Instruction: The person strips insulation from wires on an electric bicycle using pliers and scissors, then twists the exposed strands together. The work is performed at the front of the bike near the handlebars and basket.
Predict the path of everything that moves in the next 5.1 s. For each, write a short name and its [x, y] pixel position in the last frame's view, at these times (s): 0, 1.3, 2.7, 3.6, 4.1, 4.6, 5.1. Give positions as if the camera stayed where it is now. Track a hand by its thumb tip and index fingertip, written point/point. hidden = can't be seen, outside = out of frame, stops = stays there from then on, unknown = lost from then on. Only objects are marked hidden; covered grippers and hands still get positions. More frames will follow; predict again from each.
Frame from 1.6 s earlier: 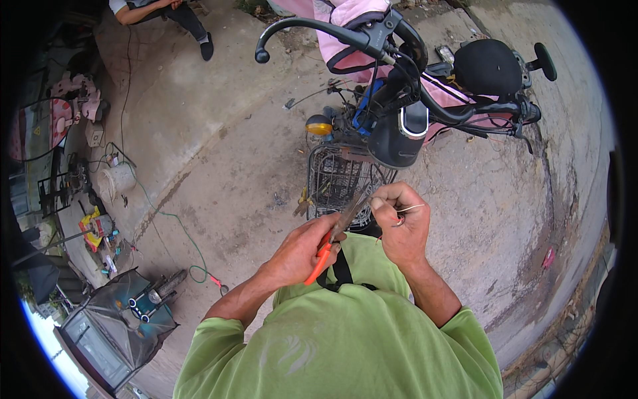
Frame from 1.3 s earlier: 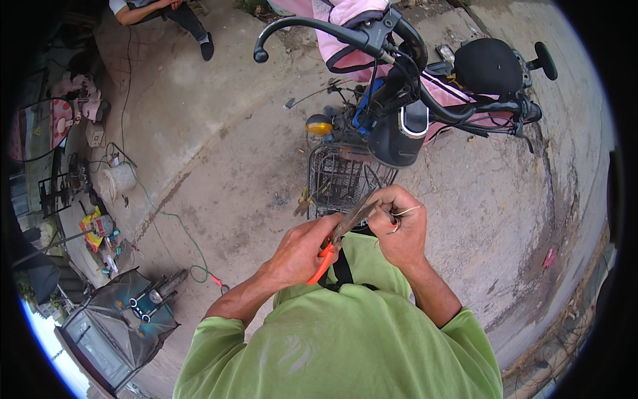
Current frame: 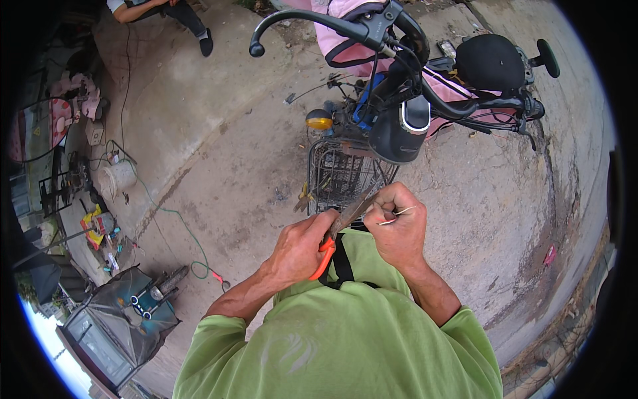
orange-handled scissors: [334, 229] [344, 218] [317, 226] [357, 231] [361, 233] [373, 235] [376, 234]
bundle of thin wires: [383, 212] [373, 226] [361, 237] [414, 231] [456, 202] [437, 218] [437, 213]
left hand: [328, 239]/[333, 216] [347, 218]/[357, 190] [332, 234]/[338, 199] [378, 238]/[378, 200] [365, 245]/[376, 211] [374, 246]/[382, 213] [373, 246]/[383, 220]
right hand: [371, 208]/[377, 207] [362, 224]/[367, 224] [352, 239]/[352, 232] [402, 235]/[400, 231] [443, 198]/[443, 198] [420, 219]/[419, 214] [423, 214]/[424, 211]

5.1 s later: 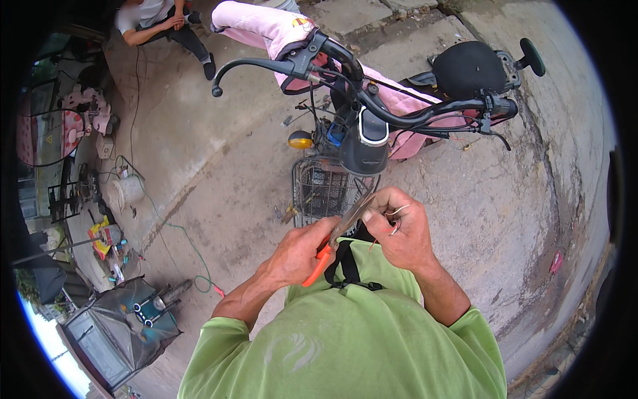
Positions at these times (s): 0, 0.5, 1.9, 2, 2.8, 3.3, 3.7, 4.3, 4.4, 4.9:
orange-handled scissors: [334, 236] [339, 234] [321, 211] [327, 223] [301, 195] [324, 232] [331, 231] [331, 233] stops
bundle of thin wires: [382, 214] [387, 213] [383, 203] [383, 202] [369, 210] [371, 205] [373, 207] stops
left hand: [332, 247]/[340, 224] [336, 243]/[341, 221] [349, 235]/[345, 195] [352, 238]/[347, 200] [333, 209]/[323, 177] [325, 246]/[330, 216] [334, 244]/[339, 219] [336, 248]/[343, 222] [337, 248]/[345, 222] [338, 248]/[340, 228]
right hand: [367, 215]/[370, 213] [374, 211]/[379, 210] [375, 196]/[373, 195] [377, 192]/[375, 191] [361, 209]/[360, 208] [361, 204]/[361, 205] [362, 209]/[363, 209] stops

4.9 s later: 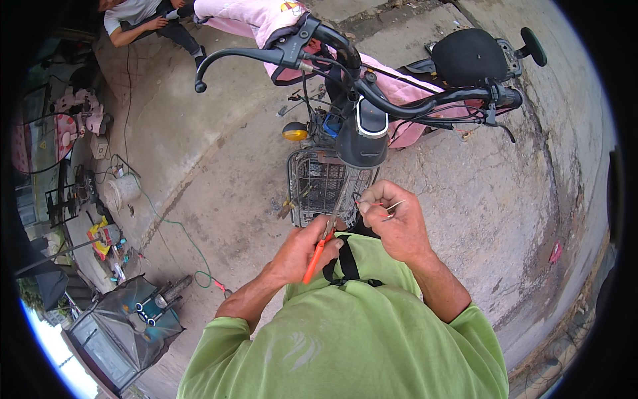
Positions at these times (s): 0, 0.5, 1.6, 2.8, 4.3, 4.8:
orange-handled scissors: [326, 233] [313, 207] [300, 201] [295, 191] [305, 202] [308, 197]
bundle of thin wires: [373, 207] [360, 218] [354, 214] [366, 202] [358, 211] [357, 213]
left hand: [337, 247]/[338, 225] [339, 218]/[329, 183] [340, 217]/[321, 180] [338, 222]/[325, 184] [343, 217]/[329, 183] [344, 223]/[334, 187]
right hand: [362, 208]/[363, 208] [353, 224]/[352, 217] [355, 219]/[353, 216] [365, 202]/[358, 197] [351, 216]/[348, 211] [357, 209]/[352, 205]

